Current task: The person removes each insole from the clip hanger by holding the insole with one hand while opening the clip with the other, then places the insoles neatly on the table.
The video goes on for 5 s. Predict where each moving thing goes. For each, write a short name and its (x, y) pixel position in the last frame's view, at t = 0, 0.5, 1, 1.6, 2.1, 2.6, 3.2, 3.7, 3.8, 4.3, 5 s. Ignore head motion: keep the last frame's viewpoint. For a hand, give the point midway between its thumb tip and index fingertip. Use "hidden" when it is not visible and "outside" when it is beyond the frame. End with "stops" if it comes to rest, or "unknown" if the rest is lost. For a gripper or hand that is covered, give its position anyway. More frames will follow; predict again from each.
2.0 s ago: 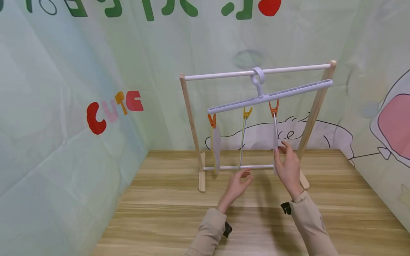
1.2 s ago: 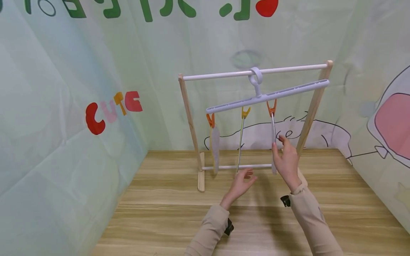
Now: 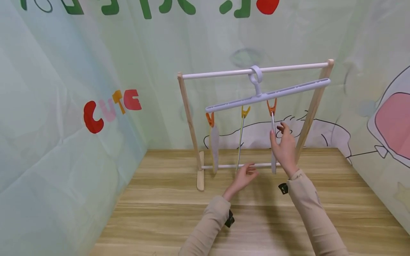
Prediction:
left hand: (249, 167) (251, 164) (254, 164) (258, 163) (259, 162) (262, 161) (265, 159) (267, 158) stops
right hand: (266, 127) (266, 124) (265, 120) (265, 116) (265, 113) (265, 111) (265, 109) (264, 107) (264, 107) (263, 105) (261, 103)

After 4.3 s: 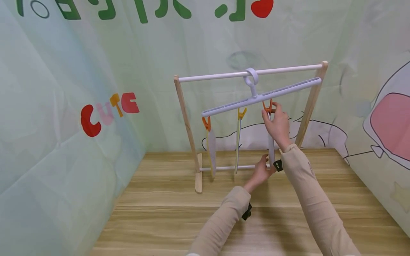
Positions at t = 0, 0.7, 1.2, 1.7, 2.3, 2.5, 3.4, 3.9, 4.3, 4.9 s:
black and white insole: (271, 144) (271, 144) (272, 144) (273, 145) (272, 146) (272, 147) (272, 150) (270, 151) stops
left hand: (263, 160) (265, 160) (268, 159) (268, 160) (269, 161) (269, 162) (270, 164) (268, 167) (268, 168) (264, 169)

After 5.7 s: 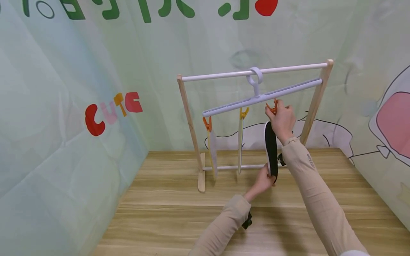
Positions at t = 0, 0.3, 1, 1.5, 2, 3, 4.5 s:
black and white insole: (272, 151) (271, 152) (267, 155) (267, 157) (265, 158) (260, 162) (253, 164)
left hand: (265, 172) (264, 172) (262, 176) (260, 178) (258, 179) (251, 182) (245, 183)
right hand: (262, 107) (263, 107) (262, 109) (266, 113) (266, 121) (266, 135) (267, 153)

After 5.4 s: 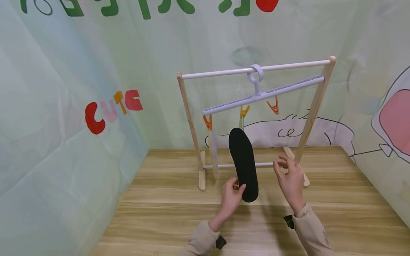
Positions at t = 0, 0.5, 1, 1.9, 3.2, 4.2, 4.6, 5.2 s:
black and white insole: (244, 164) (235, 164) (227, 165) (211, 164) (195, 165) (189, 166) (189, 169) (187, 174)
left hand: (237, 183) (228, 181) (218, 179) (201, 176) (184, 177) (177, 174) (176, 175) (174, 178)
right hand: (268, 159) (266, 163) (266, 165) (267, 169) (269, 172) (269, 174) (268, 175) (267, 178)

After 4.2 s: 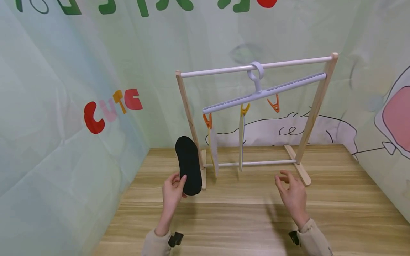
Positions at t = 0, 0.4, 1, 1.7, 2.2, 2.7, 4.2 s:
black and white insole: (189, 166) (189, 168) (187, 173) (189, 180) (189, 183) (190, 186) (189, 192)
left hand: (177, 173) (176, 174) (174, 177) (174, 183) (174, 185) (175, 187) (174, 196)
right hand: (269, 174) (269, 175) (267, 177) (268, 178) (267, 180) (267, 180) (262, 185)

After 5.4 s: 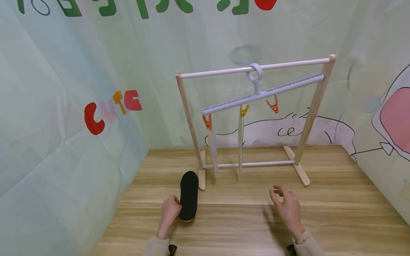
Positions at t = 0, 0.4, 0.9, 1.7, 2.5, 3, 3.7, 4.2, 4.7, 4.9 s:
left hand: (172, 204) (172, 206) (173, 207) (171, 206) (175, 190) (182, 175) (197, 165) (213, 158) (219, 153) (221, 152)
right hand: (263, 188) (263, 188) (264, 188) (264, 188) (266, 186) (266, 181) (262, 171) (262, 163) (261, 154) (261, 151)

